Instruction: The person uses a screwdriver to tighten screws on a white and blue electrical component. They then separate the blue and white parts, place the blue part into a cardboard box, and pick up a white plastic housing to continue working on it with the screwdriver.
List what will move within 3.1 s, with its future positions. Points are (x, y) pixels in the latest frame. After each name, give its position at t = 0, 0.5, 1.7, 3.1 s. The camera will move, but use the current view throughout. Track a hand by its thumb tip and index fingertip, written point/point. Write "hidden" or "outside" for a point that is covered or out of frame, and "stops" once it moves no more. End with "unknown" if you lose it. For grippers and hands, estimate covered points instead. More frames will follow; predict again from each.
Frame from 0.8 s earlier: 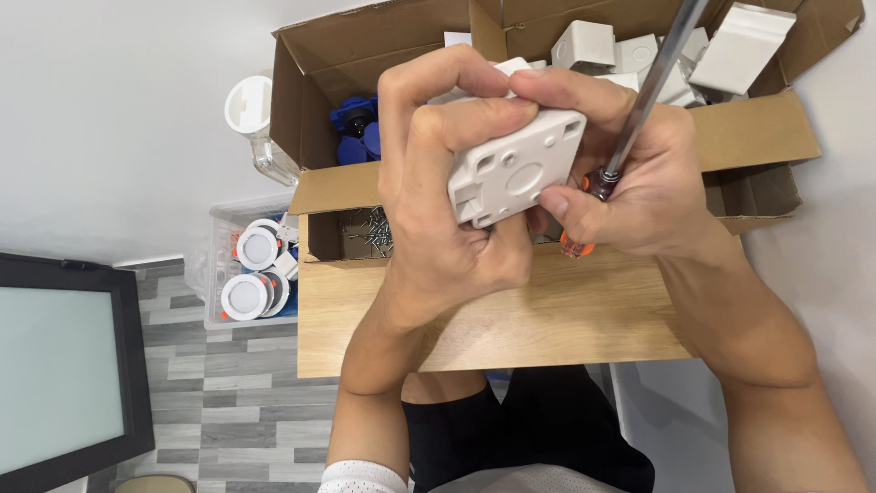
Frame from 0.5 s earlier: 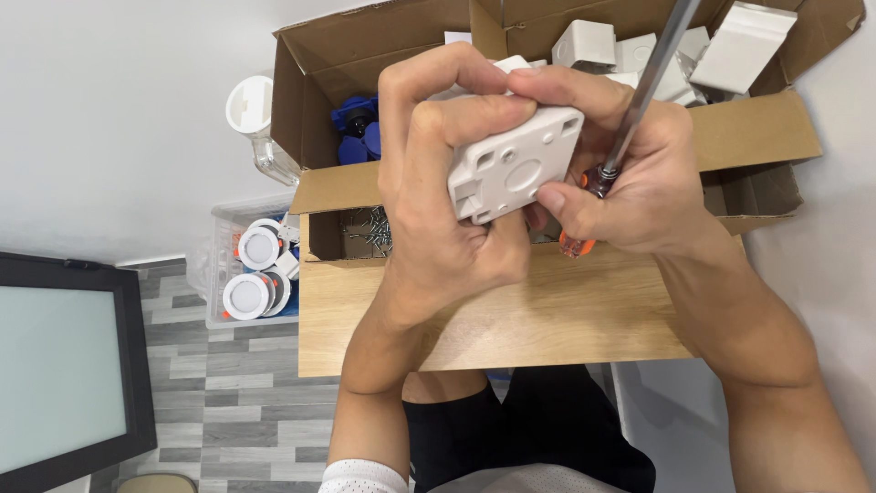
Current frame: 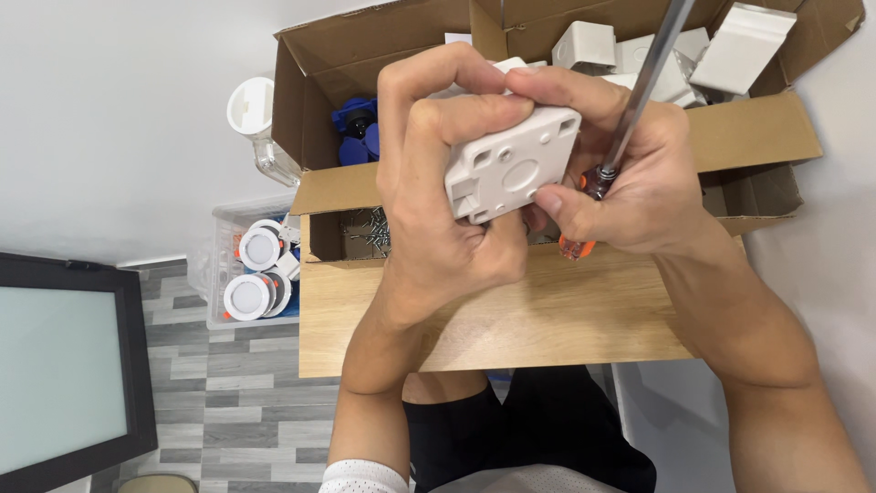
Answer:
white square plastic housing: (513, 164) (508, 159) (512, 153) (563, 58)
orange-handled screwdriver: (612, 162) (608, 158) (626, 149) (826, 106)
left hand: (525, 166)/(515, 113) (517, 169)/(513, 110) (513, 185)/(519, 103) (503, 55)/(448, 65)
right hand: (536, 198)/(527, 88) (536, 197)/(521, 81) (555, 182)/(534, 62) (821, 43)/(772, 109)

